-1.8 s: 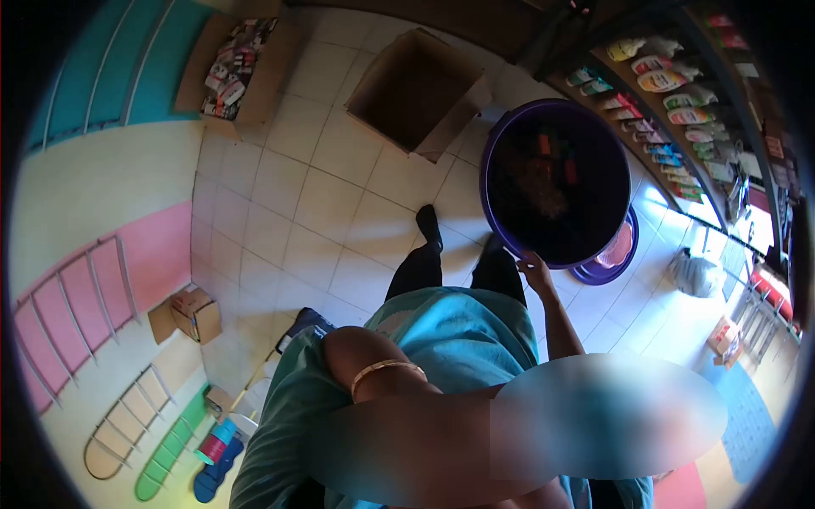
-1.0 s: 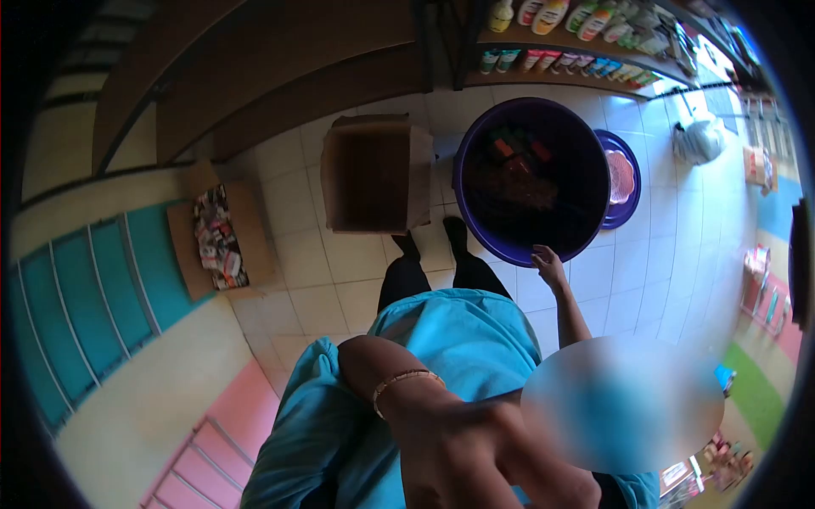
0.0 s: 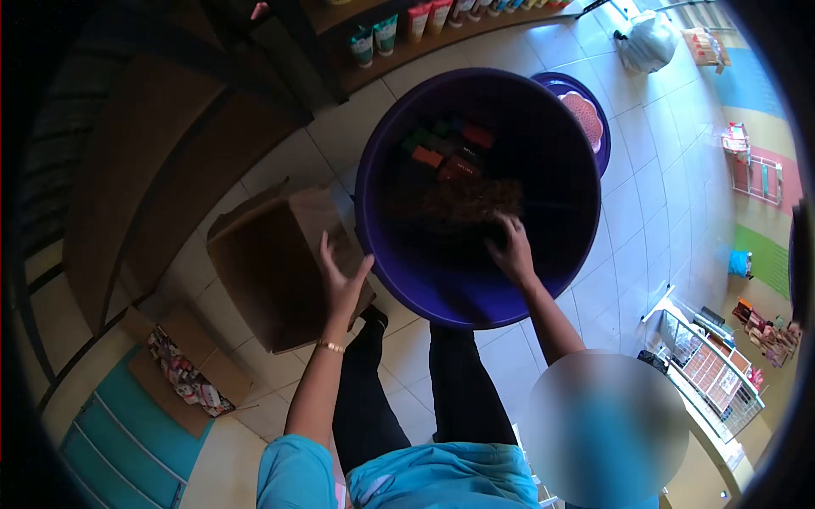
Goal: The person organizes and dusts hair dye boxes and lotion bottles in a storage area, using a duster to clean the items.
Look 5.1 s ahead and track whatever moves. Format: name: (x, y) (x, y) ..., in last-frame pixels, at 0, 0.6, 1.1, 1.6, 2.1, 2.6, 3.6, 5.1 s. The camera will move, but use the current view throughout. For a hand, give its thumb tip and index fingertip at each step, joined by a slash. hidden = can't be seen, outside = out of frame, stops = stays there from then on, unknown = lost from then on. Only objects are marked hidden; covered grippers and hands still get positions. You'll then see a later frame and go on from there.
green hair dye boxes: (420, 137) hidden hidden hidden (401, 194) (268, 306) (335, 282) (335, 282)
left hand: (365, 256)/(328, 234) (373, 224)/(354, 209) (373, 226)/(356, 212) (375, 225)/(356, 208) (354, 240)/(330, 224) (292, 370)/(278, 360) (301, 315)/(272, 307) (381, 233)/(354, 214)
right hand: (491, 241)/(497, 213) (423, 153)/(425, 125) (414, 151)/(413, 137) (408, 166)/(412, 146) (430, 219)/(445, 162) (286, 315)/(276, 279) (349, 258)/(340, 237) (396, 197)/(411, 173)

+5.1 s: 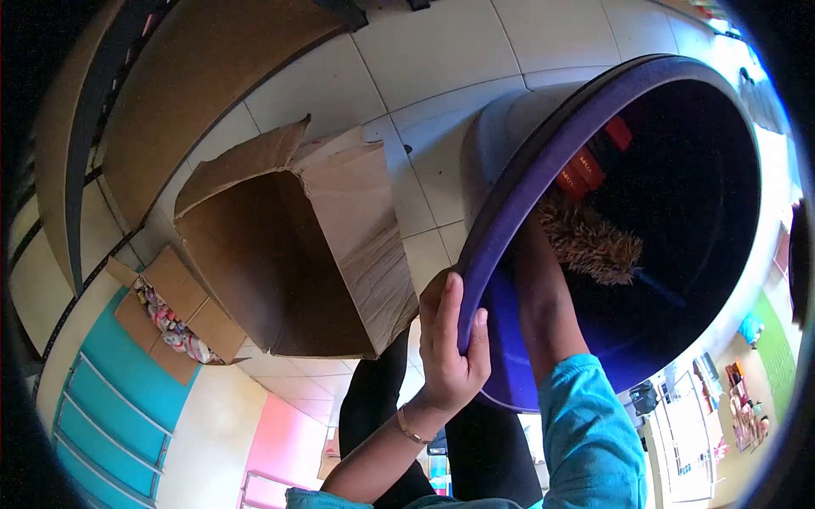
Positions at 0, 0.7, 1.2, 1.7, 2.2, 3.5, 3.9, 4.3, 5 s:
orange hair dye boxes: hidden (576, 330) (309, 348) (343, 287) (345, 295) stops
grey hair dye boxes: hidden hidden hidden hidden hidden hidden hidden (603, 184) (260, 301)
left hand: (484, 315)/(444, 273) (460, 344)/(409, 305) (296, 352)/(306, 342) (320, 287)/(326, 278) (334, 291)/(336, 278) (512, 294)/(525, 260) (510, 298)/(521, 269) (523, 311)/(521, 279) (320, 384)/(291, 372)
right hand: (476, 170)/(505, 141) (568, 354)/(568, 320) (300, 357)/(310, 335) (349, 283)/(349, 279) (324, 363)/(331, 340) (558, 101)/(597, 93) (566, 117)/(605, 106) (634, 184)/(641, 188) (259, 314)/(273, 293)

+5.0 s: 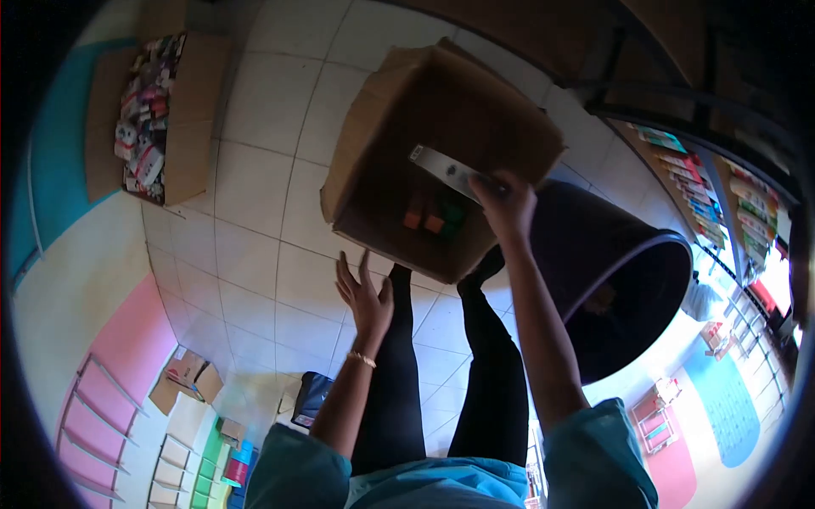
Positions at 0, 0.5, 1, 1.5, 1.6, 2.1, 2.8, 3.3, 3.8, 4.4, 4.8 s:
grey hair dye boxes: (448, 171) (428, 192) (430, 200) stops
green and blue hair dye boxes: hidden hidden hidden (630, 229) (630, 229) (609, 227) (638, 270) (590, 257) (369, 202) (391, 191) (391, 197)
left hand: (385, 280)/(366, 251) (396, 310)/(379, 282) (408, 321)/(401, 292) (603, 304)/(608, 268) (618, 290)/(628, 260) (603, 280)/(612, 261) (611, 290)/(620, 272) (448, 323)/(442, 301) (384, 339)/(379, 324) (390, 338)/(387, 325) (402, 339)/(403, 329)
right hand: (476, 183)/(489, 179) (412, 190)/(427, 184) (416, 198)/(426, 185) (622, 285)/(637, 280) (621, 269)/(635, 268) (605, 212)/(615, 229) (637, 286)/(653, 282) (604, 313)/(642, 273) (375, 215)/(359, 181) (401, 200)/(387, 182) (406, 217)/(403, 184)

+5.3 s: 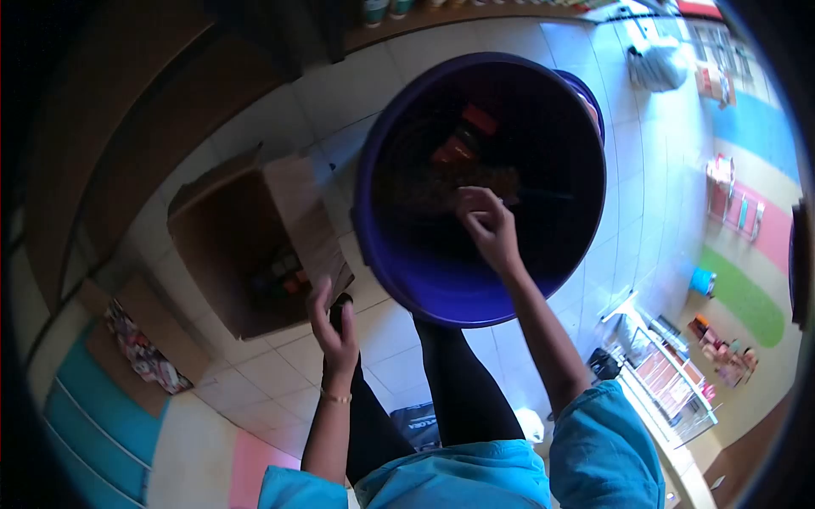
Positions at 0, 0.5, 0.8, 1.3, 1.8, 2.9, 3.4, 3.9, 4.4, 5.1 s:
red-orange hair dye boxes: (453, 150) (453, 150) (453, 150) (441, 159) (448, 153) (258, 242) (275, 229) stops
red and black hair dye boxes: (475, 126) (475, 126) (475, 126) (475, 126) (475, 126) (475, 126) (475, 126) (475, 126) (470, 122) (471, 199)
brown feather duster: (451, 186) (454, 221) (453, 189) stops
left hand: (349, 305)/(329, 282) (373, 196)/(366, 158) (385, 194)/(371, 162) (395, 196)/(386, 178) (403, 197)/(392, 176) (316, 361)/(313, 351) (322, 366)/(317, 350) (385, 237)/(351, 212) (385, 230)/(373, 210) (377, 237)/(343, 208)
right hand: (465, 214)/(461, 193) (490, 228)/(490, 216) (451, 171)/(464, 133) (447, 163)/(452, 138) (448, 169)/(464, 135) (276, 247)/(242, 231) (249, 260)/(231, 229) (478, 166)/(500, 132) (472, 145)/(478, 114) (486, 267)/(508, 196)

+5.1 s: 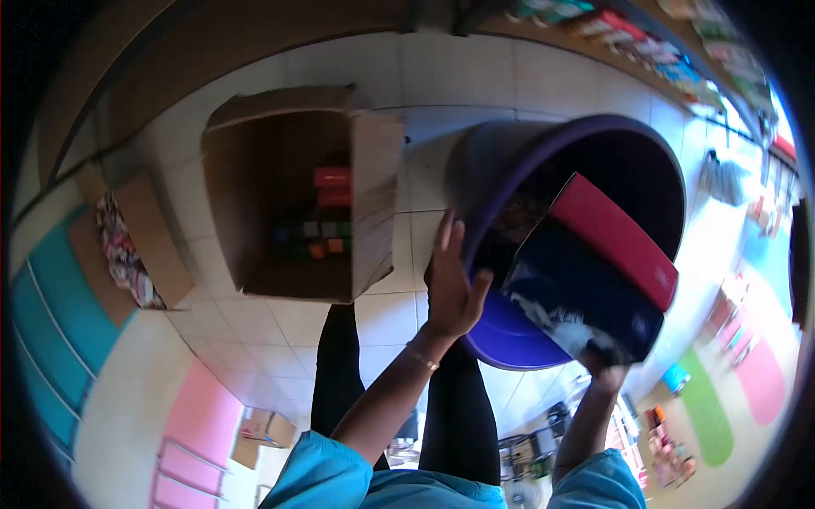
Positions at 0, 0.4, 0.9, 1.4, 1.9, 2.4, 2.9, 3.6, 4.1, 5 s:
red and black hair dye boxes: (593, 274) (230, 203) (282, 188) (291, 206) stops
brown feather duster: (516, 221) (516, 221) (516, 221) (516, 221) (516, 221) (513, 232) (505, 280) (510, 292) (492, 294) (492, 294)
left hand: (490, 271)/(461, 220) (328, 366)/(323, 349) (286, 357)/(284, 349) (288, 358)/(284, 346) (342, 364)/(339, 349) (469, 353)/(449, 315) (436, 374)/(438, 367) (262, 386)/(261, 372) (205, 374)/(183, 357) (159, 358)/(166, 352)
right hand: (582, 347)/(625, 287) (259, 232)/(227, 163) (288, 205)/(271, 167) (284, 221)/(277, 177) (501, 276)/(515, 250) (559, 277)/(565, 261) (520, 335)/(525, 312) (488, 339)/(495, 323) (499, 340)/(539, 339) (138, 358)/(125, 337)

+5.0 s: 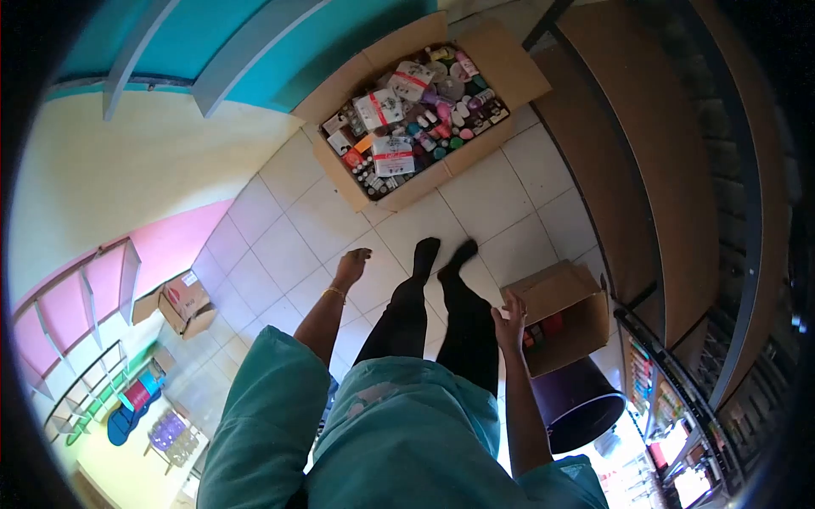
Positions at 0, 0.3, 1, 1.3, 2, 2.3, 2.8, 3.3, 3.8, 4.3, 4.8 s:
brown feather duster: (570, 411) (570, 411) (570, 411) (570, 411) (570, 411) (564, 397) (619, 438) (664, 463) (649, 448) (667, 475) (685, 458)
white packet with red stripe: (393, 155) (393, 155) (402, 163) (473, 242) (564, 363) (591, 381) (631, 448) (665, 477) outside outside (648, 508)
left hand: (366, 249)/(370, 250) (380, 224)/(365, 212) (400, 172)/(385, 159) (464, 250)/(463, 226) (559, 376)/(563, 354) (597, 384)/(592, 370) (620, 464)/(632, 444) (646, 495)/(663, 477) outside outside outside
right hand: (493, 310)/(509, 289) (504, 293)/(508, 280) (490, 304)/(494, 297) (492, 327)/(494, 318) (562, 425)/(560, 423) (554, 400)/(555, 404) (541, 488)/(543, 484) outside (560, 507)/(559, 505) outside (592, 505)/(597, 502)

